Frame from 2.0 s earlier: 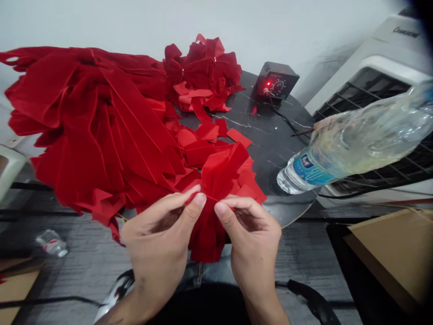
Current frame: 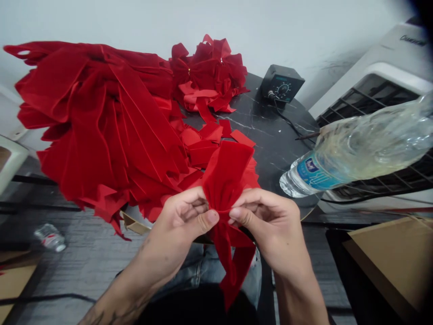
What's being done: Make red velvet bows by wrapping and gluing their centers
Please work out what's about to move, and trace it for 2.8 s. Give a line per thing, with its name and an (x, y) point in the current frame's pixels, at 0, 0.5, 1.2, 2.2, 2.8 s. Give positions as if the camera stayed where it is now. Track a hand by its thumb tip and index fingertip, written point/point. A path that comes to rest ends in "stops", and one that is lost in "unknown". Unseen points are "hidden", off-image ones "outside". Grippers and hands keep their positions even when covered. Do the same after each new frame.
red velvet bow: (224, 210) (226, 222) (205, 204) (237, 197) (233, 201)
left hand: (226, 212)/(232, 192) (230, 226)/(229, 200) (174, 212)/(196, 202) (249, 268)/(260, 285) (238, 194)/(239, 202)
right hand: (225, 213)/(231, 210) (218, 228)/(226, 209) (218, 206)/(211, 213) (255, 192)/(248, 199) (257, 195)/(248, 197)

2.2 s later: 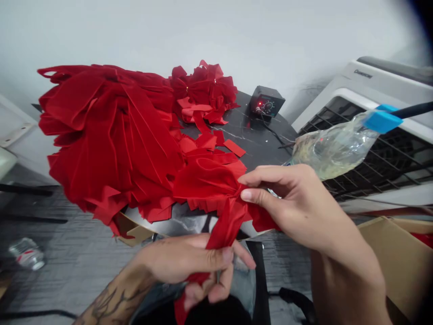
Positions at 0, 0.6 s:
left hand: (239, 252)/(250, 272) (229, 191)/(230, 198)

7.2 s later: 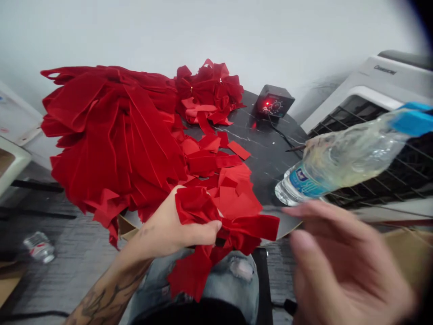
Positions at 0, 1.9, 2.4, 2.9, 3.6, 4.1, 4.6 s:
red velvet bow: (220, 230) (91, 132) (122, 141) stops

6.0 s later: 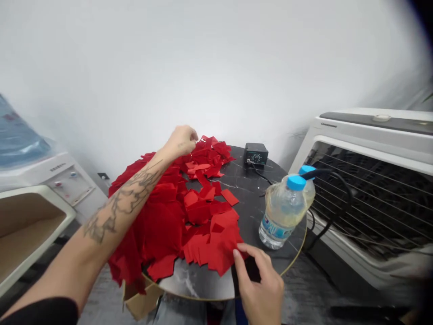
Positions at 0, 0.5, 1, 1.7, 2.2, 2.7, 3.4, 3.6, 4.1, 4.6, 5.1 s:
red velvet bow with gold tie: hidden (197, 145) (165, 148) (204, 223) (203, 221) (204, 226) (203, 228) (204, 229) (204, 231) (213, 225) (216, 224)
left hand: (201, 141)/(198, 139) (203, 146)/(201, 142) (173, 148)/(176, 151) (219, 221)/(216, 218) (222, 240)/(216, 214) (219, 231)/(217, 222) (220, 229)/(218, 222) (219, 229)/(219, 226) (217, 230)/(215, 224) (217, 228)/(218, 233) (211, 222)/(205, 225)

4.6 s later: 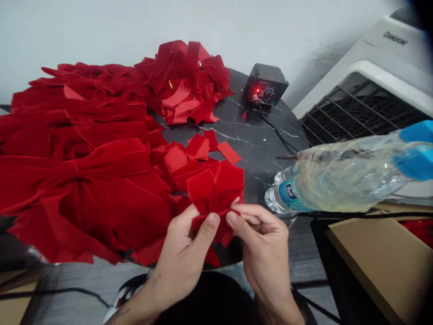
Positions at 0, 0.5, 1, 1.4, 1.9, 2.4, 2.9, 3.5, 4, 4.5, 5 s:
red velvet bow with gold tie: (215, 208) (221, 207) (224, 204) (226, 206) (225, 207) (225, 207) (222, 211) (220, 214) (223, 213) (225, 212) (218, 211)
left hand: (224, 214)/(224, 219) (213, 206)/(202, 209) (215, 213)/(208, 211) (214, 216)/(209, 210) (212, 213)/(209, 213) (212, 212)/(212, 214) (206, 209)/(208, 219) (202, 202)/(204, 212) (207, 215)/(203, 218) (212, 210)/(214, 212) (213, 216)/(207, 219)
right hand: (227, 214)/(232, 208) (233, 211)/(237, 211) (237, 212)/(242, 207) (239, 213)/(243, 208) (237, 213)/(241, 208) (236, 214)/(242, 209) (236, 216)/(239, 212) (231, 222)/(236, 220) (237, 215)/(242, 213) (234, 215)/(241, 211) (224, 220)/(229, 217)

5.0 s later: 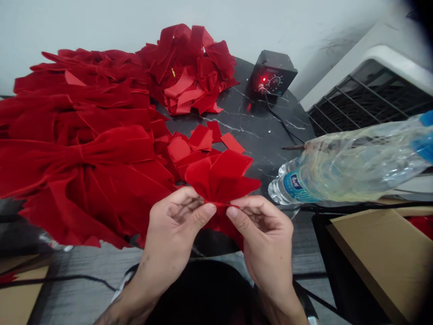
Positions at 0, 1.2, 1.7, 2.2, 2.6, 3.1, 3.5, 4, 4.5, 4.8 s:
red velvet bow with gold tie: (221, 199) (223, 209) (214, 214) (226, 197) (238, 194) (242, 190) (243, 197) (234, 212) (227, 210) (220, 214)
left hand: (216, 204)/(210, 206) (180, 201)/(207, 182) (227, 220)/(226, 201) (216, 216)/(217, 216) (222, 263)/(212, 210) (223, 211)/(213, 236) (200, 265)/(186, 282) (235, 207)/(235, 207) (237, 213)/(236, 193) (238, 213)/(235, 206)
right hand: (228, 208)/(233, 205) (238, 210)/(229, 214) (215, 211)/(216, 210) (231, 195)/(239, 189) (243, 189)/(251, 187) (249, 190)/(255, 188) (256, 192)/(255, 186) (243, 222)/(245, 212) (253, 219)/(238, 229) (252, 212)/(240, 219)

